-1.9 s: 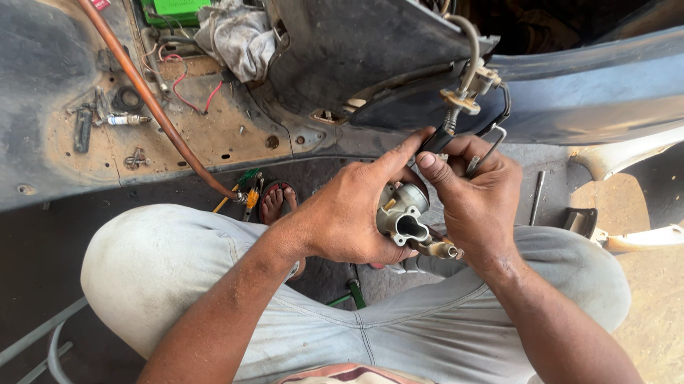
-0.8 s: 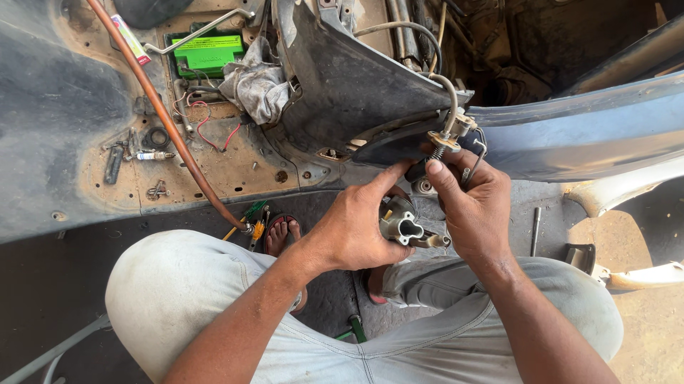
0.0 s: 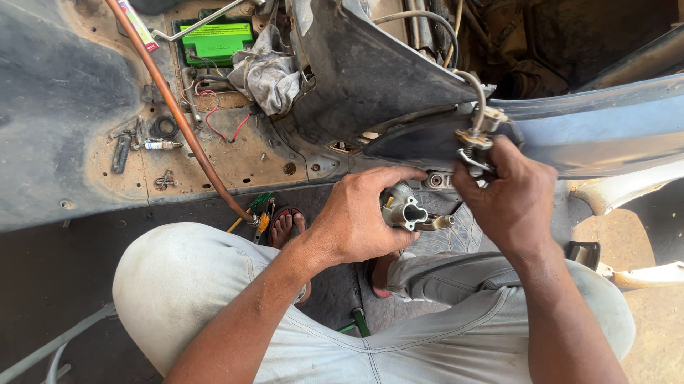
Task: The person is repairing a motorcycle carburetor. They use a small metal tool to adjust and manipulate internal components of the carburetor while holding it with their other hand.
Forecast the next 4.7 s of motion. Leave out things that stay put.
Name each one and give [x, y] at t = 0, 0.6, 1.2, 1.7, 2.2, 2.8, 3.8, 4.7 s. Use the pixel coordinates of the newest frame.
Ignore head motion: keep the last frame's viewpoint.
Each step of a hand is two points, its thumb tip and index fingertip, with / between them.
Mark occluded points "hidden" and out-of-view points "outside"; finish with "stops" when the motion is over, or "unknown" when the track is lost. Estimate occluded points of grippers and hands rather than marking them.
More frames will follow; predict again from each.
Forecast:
grey metal carburetor body: [408, 209] [426, 223] [424, 228] [416, 218] [402, 190] [396, 181] [352, 150] [351, 148]
throttle slide with spring, cap and cable: [472, 147] [472, 150] [473, 150] [472, 151] [469, 149] [489, 119] [420, 32] [412, 91]
bent metal hex key: [474, 162] [483, 163] [487, 161] [484, 164] [489, 161] [515, 146] [460, 74] [471, 124]
left hand: [412, 240]/[421, 176] [434, 254]/[443, 143] [443, 258]/[458, 163] [413, 232]/[439, 159] [409, 210]/[410, 161] [402, 199]/[395, 153] [368, 165]/[356, 121] [365, 161]/[358, 109]
right hand: [460, 162]/[485, 170] [451, 166]/[469, 167] [458, 158]/[468, 161] [450, 162]/[462, 165] [448, 165]/[459, 161] [475, 135]/[469, 130] [402, 74]/[410, 56] [415, 133]/[421, 124]

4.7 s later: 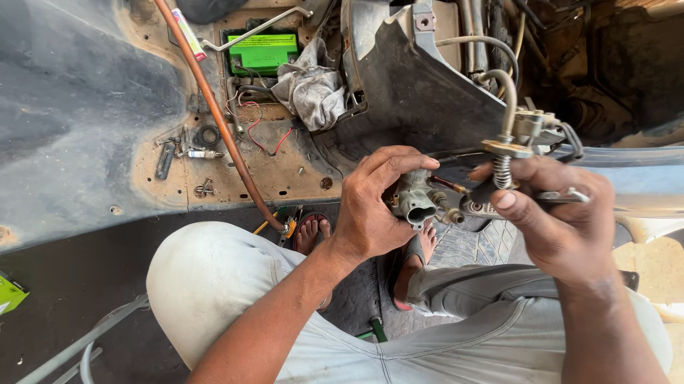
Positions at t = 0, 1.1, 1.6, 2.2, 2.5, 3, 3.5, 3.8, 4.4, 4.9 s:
grey metal carburetor body: [417, 199] [445, 233] [439, 235] [460, 255] [455, 244] [452, 246] [456, 249] [456, 249] [453, 247] [457, 252]
throttle slide with spring, cap and cable: [503, 159] [542, 164] stops
bent metal hex key: [564, 196] [593, 201] [575, 204] [636, 344] [568, 366] [533, 330] [519, 312] [512, 305] [504, 294] [515, 280]
left hand: [428, 211]/[431, 163] [447, 237]/[460, 192] [456, 244]/[454, 200] [459, 260]/[476, 219] [465, 256]/[470, 207] [457, 257]/[467, 210] [461, 267]/[471, 215] [465, 268]/[474, 216] [458, 262]/[467, 212] [463, 265]/[475, 220]
right hand: [496, 198]/[500, 185] [524, 186]/[529, 175] [552, 226]/[526, 223] [549, 277]/[570, 269] [527, 281]/[537, 283] [497, 274]/[506, 265] [492, 269]/[500, 259] [486, 266]/[497, 255] [486, 265]/[491, 252] [488, 268]/[496, 256]

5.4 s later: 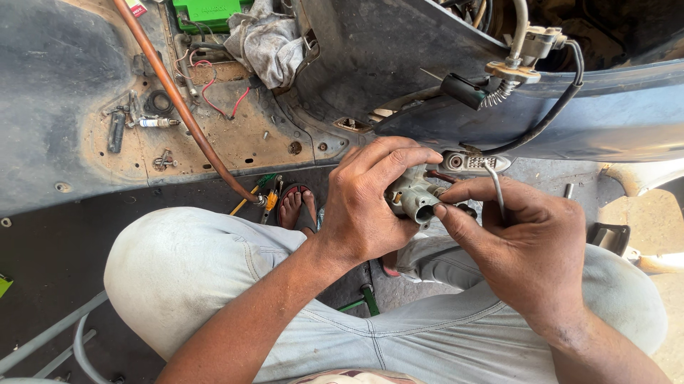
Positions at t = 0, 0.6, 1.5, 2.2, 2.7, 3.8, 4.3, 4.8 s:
grey metal carburetor body: [415, 197] [428, 198] [428, 190] [425, 179] [438, 187] [397, 183] [380, 153] [386, 169]
throttle slide with spring, cap and cable: [509, 84] [509, 84] [509, 84] [509, 84] [517, 85] [520, 81] [528, 75] [533, 91]
bent metal hex key: [497, 190] [496, 192] hidden hidden [546, 106] [539, 88] [559, 72] [577, 85]
left hand: [434, 208]/[434, 157] [448, 213]/[449, 163] [443, 208]/[444, 157] [450, 204]/[435, 117] [445, 217]/[452, 92] [411, 199]/[410, 93] [393, 184]/[386, 96] [404, 188]/[392, 121]
right hand: [443, 212]/[448, 197] [460, 214]/[465, 190] [627, 315]/[610, 320] [631, 155]/[612, 171] [472, 127]/[499, 90] [483, 117]/[481, 95] [508, 109]/[500, 88] [533, 114]/[513, 129]

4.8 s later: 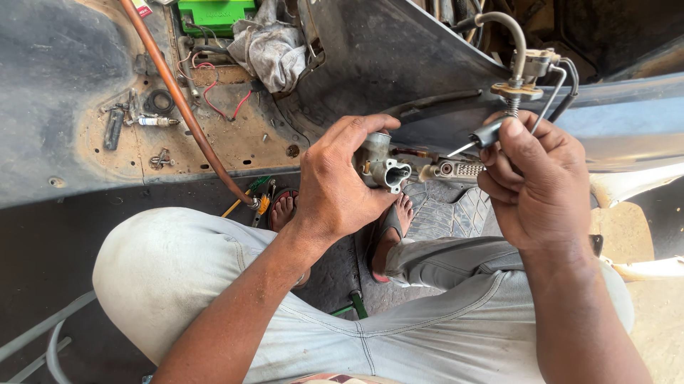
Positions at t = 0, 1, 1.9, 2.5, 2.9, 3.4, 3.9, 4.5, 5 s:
grey metal carburetor body: [386, 167] [385, 138] [380, 145] [392, 138] [398, 137] [392, 136] [391, 131] [396, 134] [404, 146]
throttle slide with spring, cap and cable: [514, 102] [513, 106] [498, 113] [492, 117] [485, 119] [471, 120] [473, 123] [481, 119] [512, 107]
bent metal hex key: [550, 98] [543, 111] [531, 117] [531, 121] [524, 120] [500, 123] [499, 124] [509, 123] [545, 98]
left hand: [401, 185]/[393, 123] [419, 151]/[389, 113] [397, 153]/[354, 126] [417, 150]/[375, 111] [424, 146]/[379, 110] [426, 149]/[375, 109] [422, 144]/[374, 103] [422, 147]/[388, 110] [414, 165]/[401, 119]
right hand: [514, 121]/[498, 134] [494, 132]/[490, 134] [468, 143]/[470, 140] [468, 150]/[471, 140] [457, 148]/[467, 137] [437, 147]/[452, 131] [435, 148]/[451, 134] [457, 144]/[459, 148] [518, 133]/[495, 135]

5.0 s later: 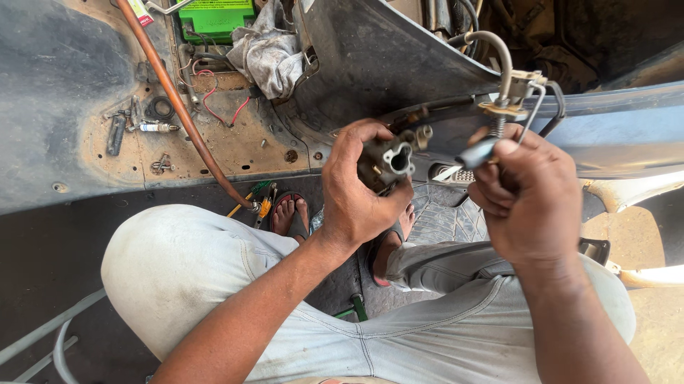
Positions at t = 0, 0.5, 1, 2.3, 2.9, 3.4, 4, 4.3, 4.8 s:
grey metal carburetor body: [391, 159] [420, 229] [413, 225] [403, 206] [410, 203] [411, 198] [399, 181] [397, 172] [389, 149]
throttle slide with spring, cap and cable: [500, 121] [506, 122] [497, 131] [488, 137] [506, 126] [477, 142] [471, 131] [472, 124] [468, 123]
bent metal hex key: [531, 113] [538, 113] [525, 125] [511, 141] [539, 119] [503, 139] [493, 142] [495, 134] [481, 136]
left hand: [403, 177]/[387, 132] [454, 257]/[434, 195] [452, 241]/[426, 166] [431, 209]/[421, 169] [436, 229]/[425, 193] [433, 231]/[424, 193] [415, 194]/[411, 162] [415, 182]/[411, 152] [407, 154]/[397, 127]
right hand: [505, 148]/[482, 149] [525, 141]/[494, 147] [494, 157]/[479, 152] [472, 172]/[463, 150] [508, 143]/[485, 146] [459, 166]/[453, 155] [454, 165]/[450, 145] [456, 159]/[452, 143] [452, 152]/[447, 128]

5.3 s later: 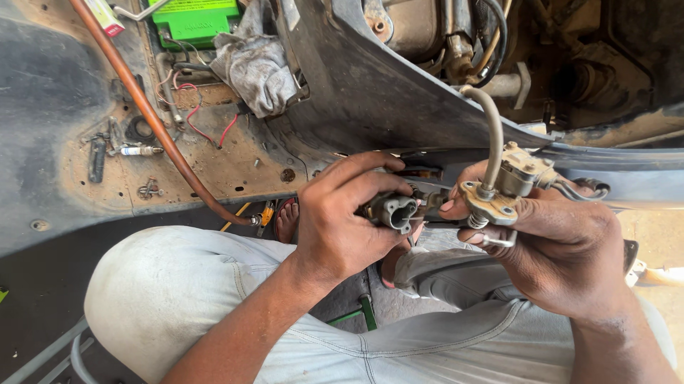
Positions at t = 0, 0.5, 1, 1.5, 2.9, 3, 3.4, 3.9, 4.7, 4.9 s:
grey metal carburetor body: [393, 210] [408, 232] [442, 286] [431, 351] [401, 299] [400, 294] [408, 275] [416, 272] [420, 278] [418, 289]
throttle slide with spring, cap and cable: [484, 209] [473, 219] [505, 265] [551, 265] [516, 230] [516, 227] [519, 215] [507, 217] [511, 211] [514, 204]
bent metal hex key: [499, 241] [486, 243] [541, 288] [599, 283] [582, 244] [586, 241] [586, 230] [576, 229] [562, 209] [567, 199]
left hand: [418, 223]/[403, 188] [447, 251]/[421, 208] [450, 341]/[455, 239] outside/[452, 251] [402, 254]/[428, 253] [402, 248]/[428, 248] [394, 218]/[428, 232] [396, 215]/[429, 238] [396, 221]/[405, 248] [392, 231]/[404, 258]
right hand: [465, 238]/[460, 210] [451, 253]/[448, 220] [472, 296]/[479, 264] [512, 296]/[506, 265] [501, 266]/[510, 237] [494, 256]/[510, 233] [493, 240]/[513, 237] [487, 242]/[503, 238] [495, 238]/[504, 231] [505, 228]/[514, 226]

